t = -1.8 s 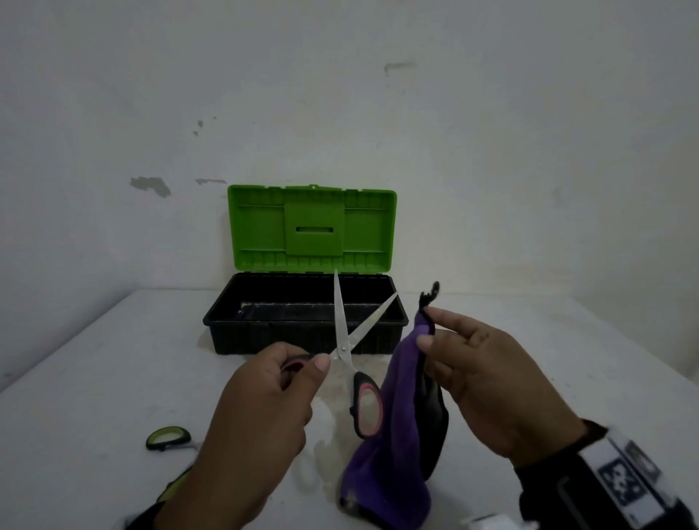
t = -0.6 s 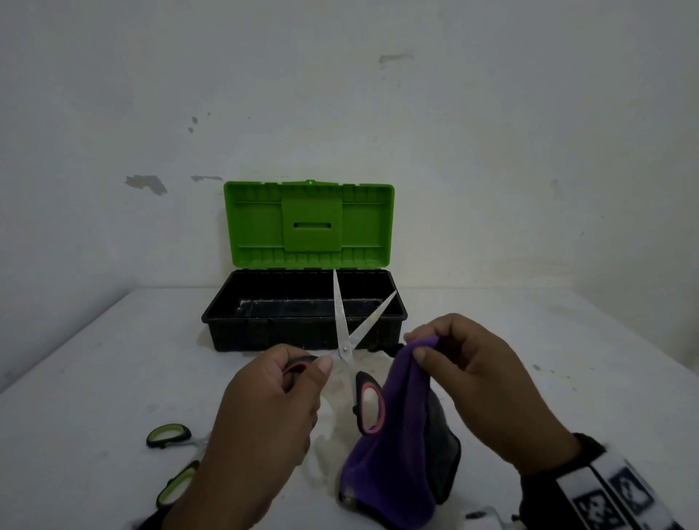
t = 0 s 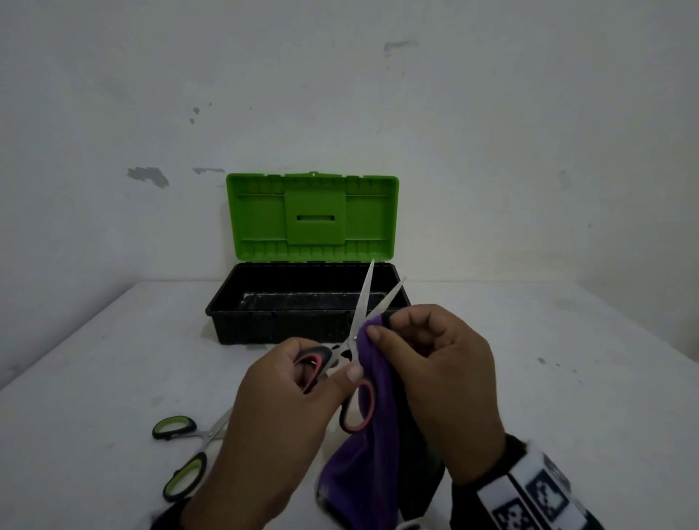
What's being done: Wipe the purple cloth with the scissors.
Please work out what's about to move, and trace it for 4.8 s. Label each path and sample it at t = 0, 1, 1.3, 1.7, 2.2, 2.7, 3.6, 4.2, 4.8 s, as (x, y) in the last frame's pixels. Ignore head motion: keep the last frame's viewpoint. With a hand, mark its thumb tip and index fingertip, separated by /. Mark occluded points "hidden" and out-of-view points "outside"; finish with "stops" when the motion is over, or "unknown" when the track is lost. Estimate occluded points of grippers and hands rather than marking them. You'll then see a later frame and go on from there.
pink and black scissors: (353, 340) (354, 350) (355, 352) (353, 352) (351, 355) (347, 349) (342, 351) (342, 354) (349, 348)
purple cloth: (382, 443) (385, 442) (387, 441) (386, 439) (395, 426) (388, 436) (387, 426) (396, 417) (394, 438)
left hand: (362, 361)/(341, 365) (387, 383)/(320, 373) (387, 383)/(320, 377) (388, 381)/(322, 376) (384, 384)/(321, 378) (379, 371)/(319, 366) (374, 388)/(317, 365) (375, 390)/(311, 375) (377, 376)/(326, 372)
right hand: (371, 333)/(385, 329) (389, 316)/(411, 332) (394, 314)/(414, 333) (388, 317)/(407, 337) (407, 298)/(424, 320) (372, 318)/(395, 331) (391, 303)/(404, 326) (412, 289)/(426, 313) (367, 342)/(393, 348)

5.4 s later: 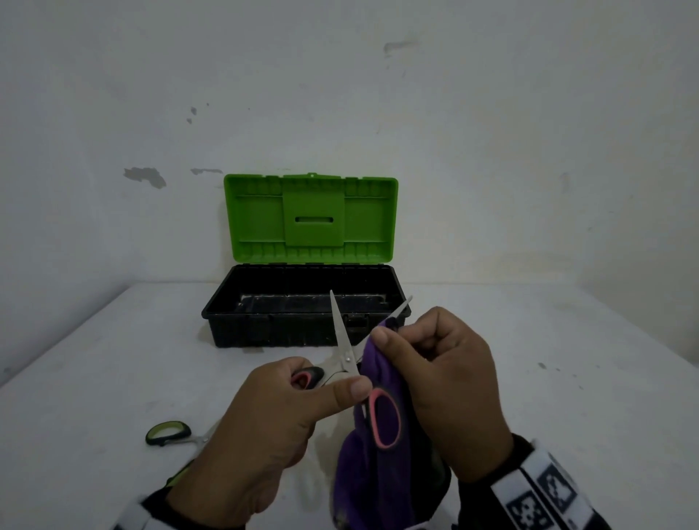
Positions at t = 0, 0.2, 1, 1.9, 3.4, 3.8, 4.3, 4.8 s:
pink and black scissors: (347, 360) (349, 359) (350, 357) (354, 357) (316, 370) (322, 361) stops
purple cloth: (388, 448) (388, 443) (387, 445) (389, 450) (425, 405) (397, 435) (391, 443) (388, 445)
left hand: (374, 392)/(316, 397) (372, 389)/(315, 397) (372, 380)/(311, 383) (380, 376)/(321, 377) (276, 325)/(300, 337) (289, 309)/(312, 327) (294, 319)/(311, 351) (287, 313)/(309, 335)
right hand: (379, 332)/(397, 344) (388, 321)/(406, 336) (404, 304)/(417, 327) (382, 317)/(401, 336) (405, 288)/(432, 291) (335, 351)/(355, 349) (330, 349)/(344, 359) (342, 351)/(336, 338)

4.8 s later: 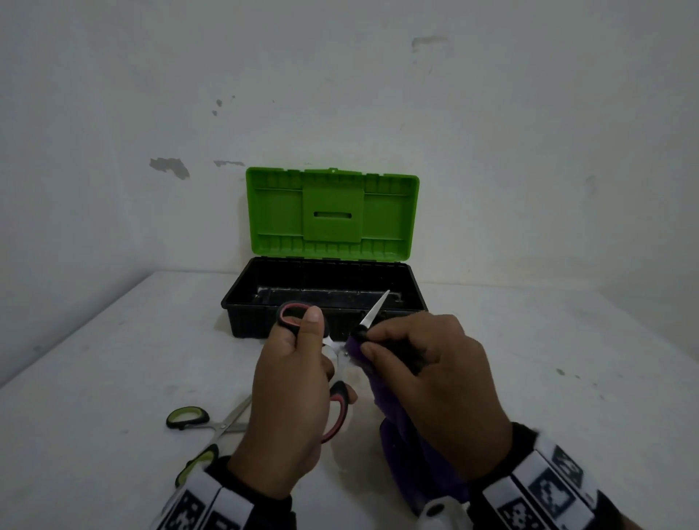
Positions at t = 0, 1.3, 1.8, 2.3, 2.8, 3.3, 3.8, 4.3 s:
pink and black scissors: (344, 354) (354, 362) (351, 365) (351, 366) (349, 362) (360, 351) (356, 358) (346, 365)
purple cloth: (411, 443) (410, 439) (408, 427) (404, 423) (408, 420) (397, 431) (395, 412) (403, 404)
left hand: (312, 306)/(332, 329) (325, 313)/(334, 351) (323, 316)/(330, 353) (324, 318)/(331, 352) (340, 322)/(344, 340) (362, 337)/(350, 352) (354, 343)/(345, 356) (326, 321)/(332, 347)
right hand: (366, 347)/(360, 333) (379, 335)/(378, 335) (385, 324)/(391, 331) (385, 324)/(390, 334) (393, 323)/(401, 330) (368, 334)/(376, 345) (392, 311)/(399, 327) (422, 296)/(426, 308)

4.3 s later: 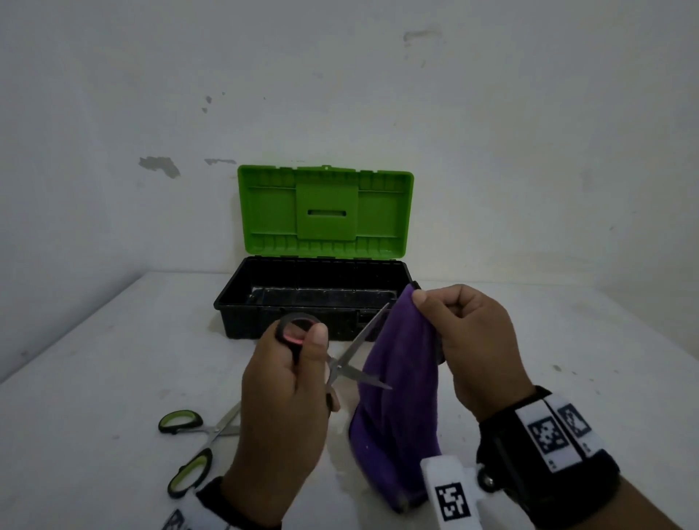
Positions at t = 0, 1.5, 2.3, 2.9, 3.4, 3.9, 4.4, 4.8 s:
pink and black scissors: (339, 367) (342, 375) (342, 381) (347, 386) (340, 363) (365, 352) (342, 361) (326, 359)
purple cloth: (399, 404) (390, 434) (397, 414) (399, 419) (402, 435) (388, 451) stops
left hand: (318, 323)/(325, 348) (318, 320)/(329, 351) (319, 327)/(327, 361) (327, 332)/(326, 373) (337, 331)/(339, 340) (366, 374)/(357, 381) (341, 362)/(288, 327) (366, 377)/(332, 385)
right hand: (417, 294)/(420, 307) (374, 345)/(387, 360) (418, 309)/(423, 326) (414, 313)/(421, 333) (420, 345)/(399, 348) (378, 332)/(369, 377) (383, 366)/(375, 399) (378, 370)/(358, 394)

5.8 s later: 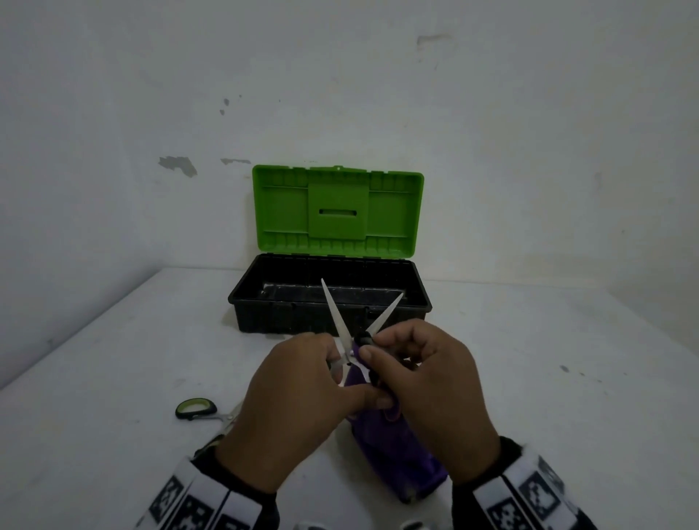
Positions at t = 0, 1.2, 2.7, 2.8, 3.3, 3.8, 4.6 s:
pink and black scissors: (352, 353) (356, 361) (362, 364) (365, 366) (370, 376) (365, 377) (360, 360)
purple cloth: (393, 439) (395, 441) (406, 439) (406, 443) (411, 429) (411, 429) (405, 433)
left hand: (392, 396)/(338, 379) (397, 406)/(342, 387) (409, 413)/(344, 398) (410, 422)/(346, 400) (410, 433)/(346, 409) (405, 439)/(342, 410) (403, 405)/(347, 385)
right hand: (365, 353)/(374, 347) (378, 333)/(390, 348) (386, 353)/(401, 357) (379, 356)/(394, 360) (405, 334)/(418, 345) (399, 337)/(412, 348) (391, 344)/(404, 352)

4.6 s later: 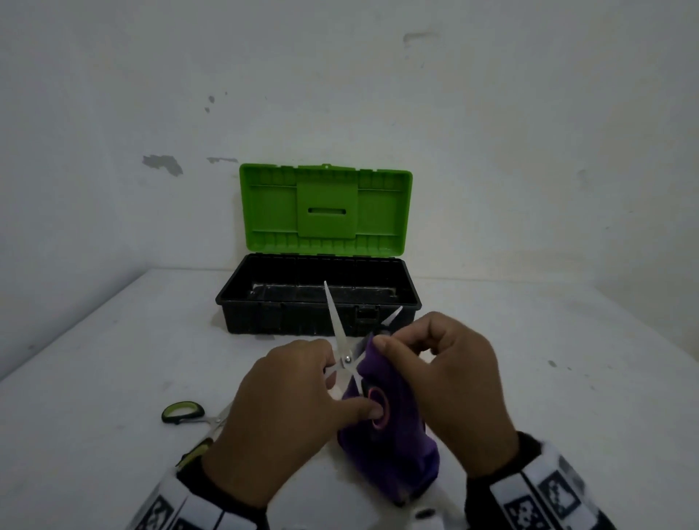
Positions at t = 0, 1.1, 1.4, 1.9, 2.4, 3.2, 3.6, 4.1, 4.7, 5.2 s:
pink and black scissors: (347, 360) (348, 368) (347, 367) (348, 371) (331, 350) (333, 372) (338, 367) (340, 368) (344, 369) (342, 373)
purple cloth: (391, 432) (390, 423) (391, 420) (394, 417) (405, 417) (404, 411) (390, 439) (386, 443) (388, 442) (390, 435)
left hand: (390, 403)/(334, 384) (379, 424)/(333, 391) (383, 432)/(334, 391) (387, 432)/(334, 395) (321, 370)/(319, 358) (299, 333)/(323, 346) (308, 312)/(327, 320) (320, 322)/(339, 349) (322, 321)/(334, 357) (319, 326)/(333, 361)
right hand: (378, 342)/(390, 350) (386, 321)/(396, 341) (393, 315)/(402, 335) (407, 309)/(416, 328) (461, 319)/(464, 337) (416, 323)/(417, 326) (349, 372)/(347, 367) (344, 363)/(360, 372) (351, 355)/(365, 366) (365, 339)/(378, 351)

